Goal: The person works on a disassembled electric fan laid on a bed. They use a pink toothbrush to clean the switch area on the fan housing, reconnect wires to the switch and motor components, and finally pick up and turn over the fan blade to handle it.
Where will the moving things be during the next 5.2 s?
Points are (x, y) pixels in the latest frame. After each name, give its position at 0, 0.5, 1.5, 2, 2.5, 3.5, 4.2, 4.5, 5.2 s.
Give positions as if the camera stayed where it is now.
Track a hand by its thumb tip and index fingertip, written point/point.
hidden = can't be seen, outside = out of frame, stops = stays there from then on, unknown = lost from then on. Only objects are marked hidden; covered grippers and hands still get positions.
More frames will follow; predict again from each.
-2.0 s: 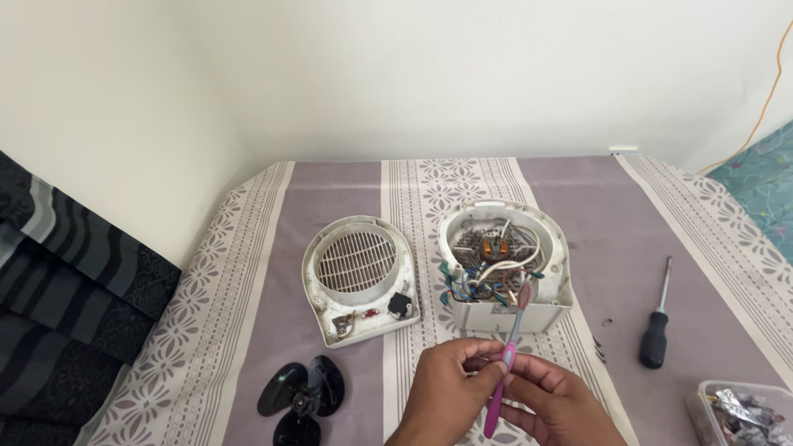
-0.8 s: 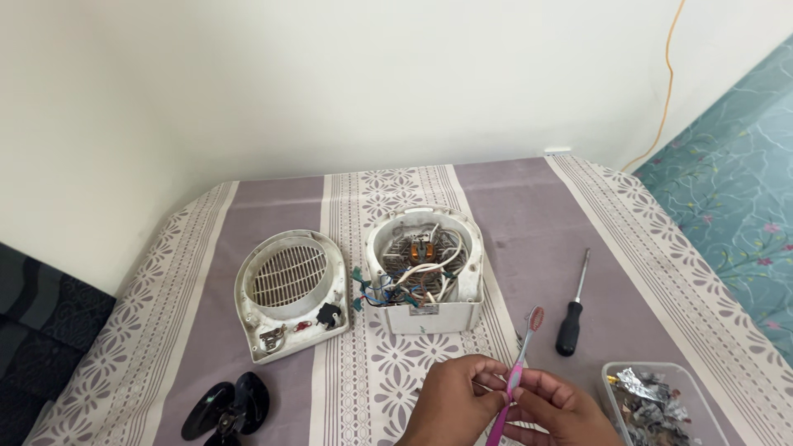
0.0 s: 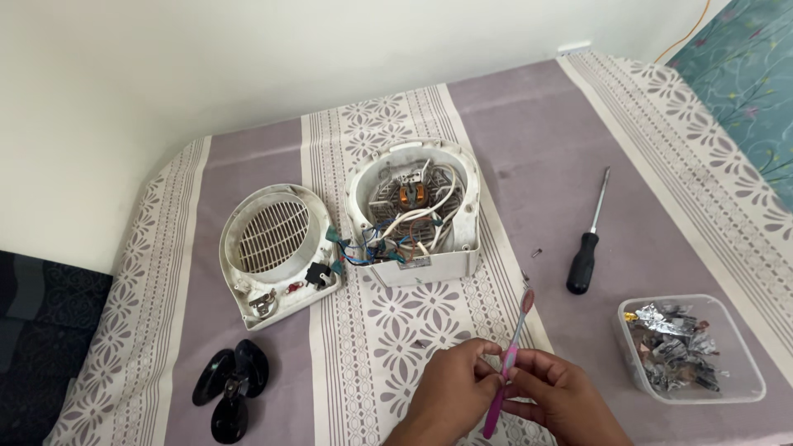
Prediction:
pink toothbrush: (511, 359) (533, 350) (555, 346) (554, 310) stops
white fan cover with grille and switch: (279, 251) (279, 251) (279, 251) (279, 251) (279, 251) (279, 251) (279, 251) (283, 247) (246, 228)
left hand: (496, 376)/(498, 351) (517, 382)/(523, 355) (543, 391)/(541, 362) (530, 373)/(524, 372) (451, 337)/(450, 340) (280, 284)/(272, 271) (284, 289)/(278, 288) (274, 273)/(292, 274) (239, 265)/(252, 267)
right hand: (511, 368)/(499, 361) (532, 364)/(524, 359) (561, 362)/(557, 359) (542, 347)/(534, 342) (481, 312)/(471, 305) (376, 256)/(365, 243) (393, 258)/(387, 253) (392, 249)/(392, 242) (394, 228)/(397, 222)

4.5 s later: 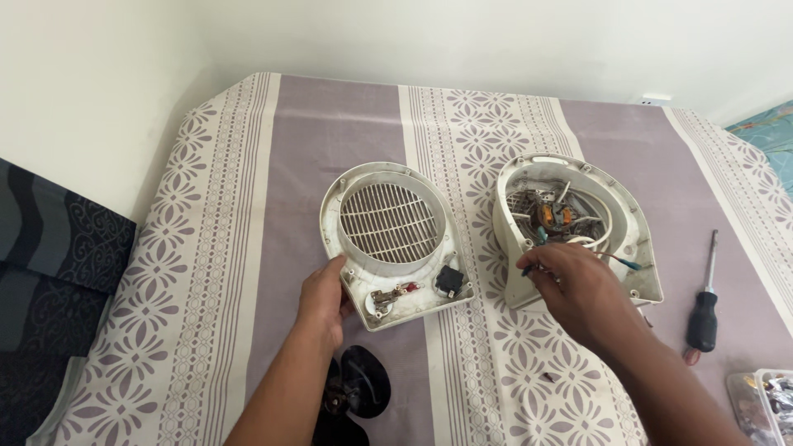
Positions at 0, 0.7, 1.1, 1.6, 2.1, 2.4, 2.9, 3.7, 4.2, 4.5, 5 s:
white fan cover with grille and switch: (394, 242) (400, 221) (434, 202) (491, 253) (508, 275) (534, 281) (565, 298) (566, 307) (552, 305) (546, 299) (552, 288)
white and red wire with green connector: (540, 237) (534, 248) (538, 235) (562, 226) (588, 245) (607, 244) (603, 276) (618, 300) (612, 313) (616, 318) (642, 318)
left hand: (340, 260)/(352, 263) (333, 251)/(331, 252) (339, 246)/(342, 227) (345, 268)/(360, 258) (351, 290)/(364, 276) (362, 296)/(372, 277) (390, 307)/(386, 283) (403, 316)/(390, 291) (406, 309)/(395, 289) (404, 300)/(393, 284) (403, 291)/(397, 276)
right hand: (532, 274)/(526, 264) (526, 249)/(526, 242) (523, 236)/(518, 227) (542, 216)/(536, 207) (548, 223)/(538, 209) (560, 220)/(550, 204) (544, 238)/(537, 228) (539, 250)/(538, 237) (537, 256)/(531, 256) (539, 264)/(533, 254) (546, 264)/(555, 255)

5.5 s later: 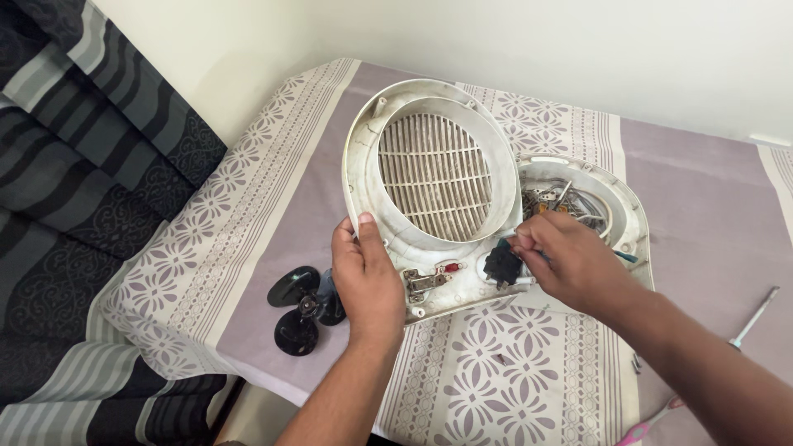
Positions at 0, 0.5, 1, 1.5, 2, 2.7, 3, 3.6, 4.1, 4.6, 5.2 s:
white fan cover with grille and switch: (435, 202) (434, 203) (414, 194) (399, 195) (400, 189) (416, 199) (420, 199) (423, 199) stops
white and red wire with green connector: (507, 244) (510, 250) (512, 223) stops
white wire with green connector: hidden hidden hidden hidden (615, 310) (565, 253) (545, 241) (528, 249) stops
brown wire with teal connector: (623, 255) (623, 255) (618, 252) (609, 247) (616, 253) stops
left hand: (366, 219)/(375, 219) (365, 225)/(371, 218) (353, 224)/(353, 214) (342, 229)/(345, 221) (338, 224)/(342, 216) (346, 231)/(363, 229) (360, 227)/(368, 224) (376, 232)/(375, 224) (379, 229)/(375, 222) (387, 228)/(378, 220) (386, 231)/(378, 220)
right hand: (521, 253)/(529, 243) (534, 247)/(540, 250) (530, 246)/(532, 220) (625, 253)/(615, 235) (631, 320)/(610, 302) (580, 265)/(570, 248) (556, 254)/(555, 235) (537, 267)/(538, 255) stops

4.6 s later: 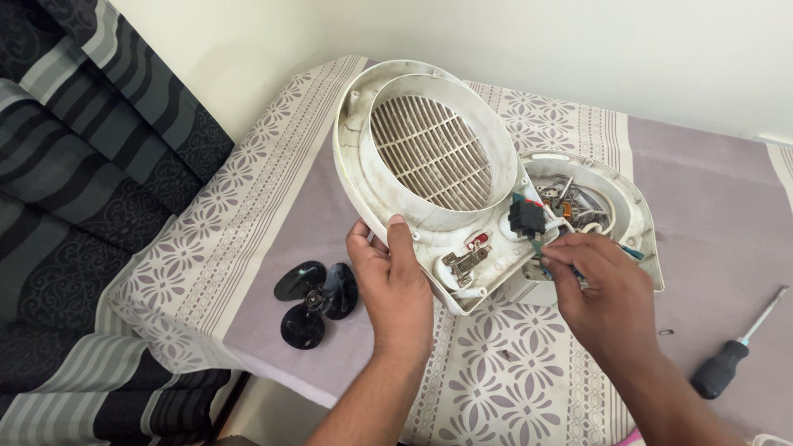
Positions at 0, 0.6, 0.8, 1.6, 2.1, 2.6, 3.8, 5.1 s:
white fan cover with grille and switch: (437, 185) (438, 189) (439, 195) (428, 220) (435, 219) (445, 216) (440, 207) (427, 211)
white wire with green connector: (538, 247) (545, 240) (546, 239) (531, 252) (541, 252) (554, 250) (551, 251) (541, 236)
left hand: (396, 221)/(386, 214) (395, 223)/(387, 213) (399, 234)/(388, 222) (394, 259)/(385, 248) (402, 255)/(396, 244) (409, 253)/(402, 244) (402, 245)/(394, 227) (402, 245)/(392, 236)
right hand: (548, 261)/(547, 250) (546, 262)/(545, 251) (553, 263)/(548, 252) (540, 270)/(547, 235) (541, 269)/(532, 219) (549, 265)/(544, 227) (544, 268)/(536, 222) (559, 285)/(575, 265)

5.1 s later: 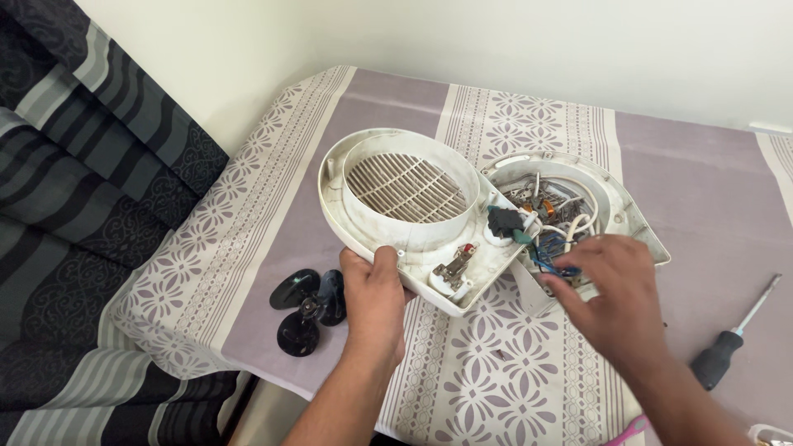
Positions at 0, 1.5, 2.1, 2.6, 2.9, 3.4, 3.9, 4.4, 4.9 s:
white fan cover with grille and switch: (415, 216) (405, 215) (398, 216) (406, 214) (409, 212) (415, 204) (428, 199) (419, 201) (396, 210)
blue wire with green connector: (560, 269) (657, 260) (672, 265) (634, 279) (627, 279) (577, 259) (558, 242) (577, 260) (675, 270)
long white wire with green connector: hidden hidden hidden hidden hidden hidden hidden (605, 254) (679, 218)
left hand: (390, 250)/(382, 241) (382, 251)/(372, 244) (377, 249)/(366, 242) (384, 245)/(371, 242) (387, 242)/(374, 238) (394, 229)/(381, 224) (408, 221)/(383, 214) (398, 224)/(385, 221) (376, 231)/(365, 231)
right hand: (549, 283)/(563, 263) (677, 250)/(679, 237) (713, 248)/(700, 232) (685, 277)/(668, 259) (662, 276)/(654, 254) (605, 257)/(598, 245) (602, 238)/(596, 226) (594, 271)/(593, 254) (754, 226)/(726, 235)

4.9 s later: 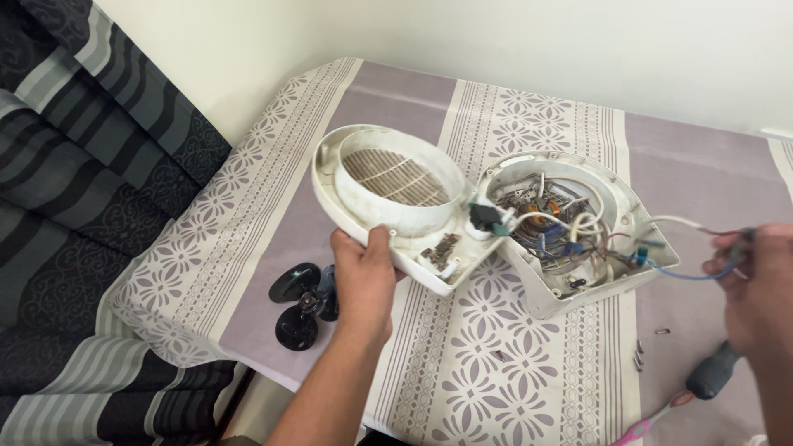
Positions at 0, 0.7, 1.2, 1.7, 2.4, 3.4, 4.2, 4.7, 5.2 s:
white fan cover with grille and switch: (403, 206) (400, 213) (409, 216) (422, 211) (431, 203) (435, 212) (447, 209) (440, 209) (436, 208)
blue wire with green connector: (694, 275) (646, 272) stops
long white wire with green connector: (688, 223) (715, 230) (610, 220) (530, 245) (526, 247) (537, 251) (549, 245) (557, 241) (557, 241)
left hand: (381, 226)/(370, 225) (376, 236)/(363, 232) (389, 235)/(378, 234) (408, 227)/(383, 224) (433, 229)/(395, 217) (433, 243)/(387, 209) (439, 241)/(395, 202) (426, 237)/(389, 203) (423, 233)/(389, 207)
right hand: (765, 233)/(735, 242) outside/(770, 222) (634, 205)/(618, 193) (550, 259)/(525, 255) (529, 261)/(532, 242) (518, 275)/(511, 228) (519, 273)/(503, 223) (624, 242)/(620, 219) (661, 248)/(658, 238)

